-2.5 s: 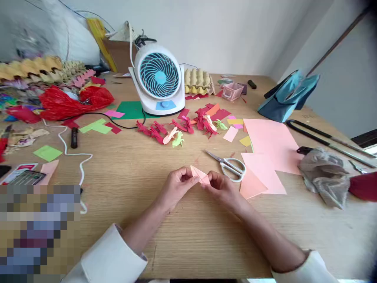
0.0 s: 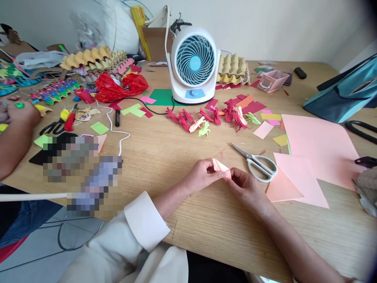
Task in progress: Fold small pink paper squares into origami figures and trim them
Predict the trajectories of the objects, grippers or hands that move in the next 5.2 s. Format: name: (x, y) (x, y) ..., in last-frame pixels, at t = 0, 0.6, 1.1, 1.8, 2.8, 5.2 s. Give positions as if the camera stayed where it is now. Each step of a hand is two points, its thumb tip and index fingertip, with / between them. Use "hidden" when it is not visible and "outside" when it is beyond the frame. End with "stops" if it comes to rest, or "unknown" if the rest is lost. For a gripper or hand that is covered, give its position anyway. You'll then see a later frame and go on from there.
small folded pink origami paper: (221, 168) (219, 167) (218, 165) (221, 165) (229, 177) (218, 165)
left hand: (229, 174)/(225, 177) (228, 172)/(223, 174) (224, 168)/(220, 172) (226, 168)/(217, 170) (224, 176)/(221, 180) (213, 164)/(212, 161)
right hand: (221, 178)/(227, 184) (221, 179)/(232, 186) (223, 178)/(231, 186) (230, 171)/(229, 177) (226, 173)/(228, 179) unknown

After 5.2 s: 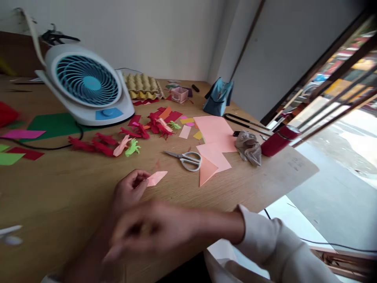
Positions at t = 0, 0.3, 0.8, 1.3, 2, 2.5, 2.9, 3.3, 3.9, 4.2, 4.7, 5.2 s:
small folded pink origami paper: (156, 178) (159, 183) (161, 190) stops
left hand: (149, 180)/(149, 178) (149, 184)/(152, 183) (155, 191)/(159, 190) (155, 199)/(163, 197) (158, 201)/(163, 198) (159, 194)/(160, 197) (155, 196)/(157, 199) (155, 196)/(155, 200) (152, 197)/(154, 199) (152, 198)/(152, 200) (148, 200)/(150, 201) (159, 209)/(161, 192)

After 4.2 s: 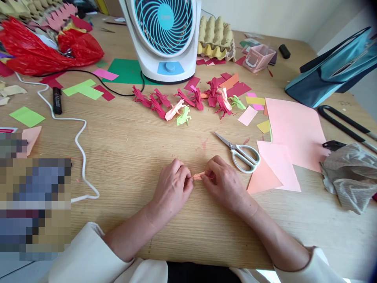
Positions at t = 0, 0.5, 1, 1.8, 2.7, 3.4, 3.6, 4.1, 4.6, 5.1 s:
small folded pink origami paper: (199, 176) (197, 176) (200, 176) (205, 174) stops
left hand: (189, 178)/(189, 181) (185, 178)/(186, 180) (193, 193)/(200, 177) (202, 200)/(206, 177) (201, 200)/(205, 180) (202, 201)/(207, 179) stops

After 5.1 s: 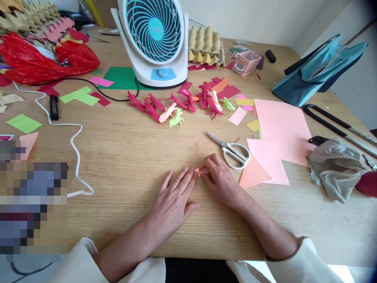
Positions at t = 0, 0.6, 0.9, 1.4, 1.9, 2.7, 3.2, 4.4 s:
left hand: (197, 199)/(199, 174) (194, 201)/(199, 176) (191, 191)/(197, 175) (200, 177)/(199, 177) (204, 169)/(200, 170) (202, 171)/(194, 174) (202, 168)/(195, 172) (202, 167)/(196, 171)
right hand: (204, 173)/(202, 174) (205, 172)/(199, 169) (202, 178)/(201, 177) (203, 180)/(203, 178) (200, 172)/(204, 178) (193, 176)/(200, 183) (195, 174)/(200, 180) (196, 170)/(202, 179)

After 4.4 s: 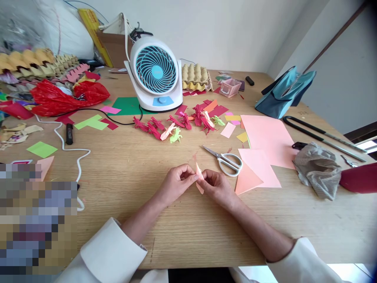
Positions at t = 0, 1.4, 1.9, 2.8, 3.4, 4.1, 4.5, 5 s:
small folded pink origami paper: (199, 176) (194, 177) (196, 174) stops

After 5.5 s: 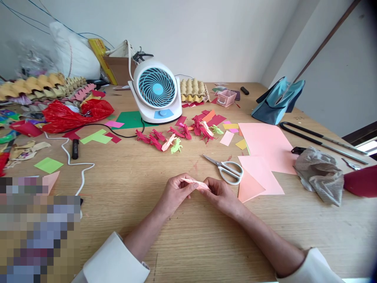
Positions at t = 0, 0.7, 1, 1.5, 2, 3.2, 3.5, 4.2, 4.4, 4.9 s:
small folded pink origami paper: (197, 184) (198, 186) (198, 189) (197, 186) (196, 185) (195, 192) stops
left hand: (200, 183)/(197, 188) (200, 187)/(197, 187) (199, 189)/(196, 190) (195, 186)/(191, 185) (195, 185)/(191, 184) (192, 192)/(190, 193) (192, 192)/(191, 193) (191, 192)/(191, 193) (191, 192)/(191, 194) (194, 191)/(192, 192)
right hand: (198, 188)/(206, 194) (199, 191)/(206, 195) (200, 193)/(206, 197) (199, 190)/(203, 187) (205, 192)/(203, 189) (200, 194)/(202, 198) (202, 194)/(206, 199) (204, 193)/(206, 199) (204, 193)/(207, 198) (200, 195)/(203, 197)

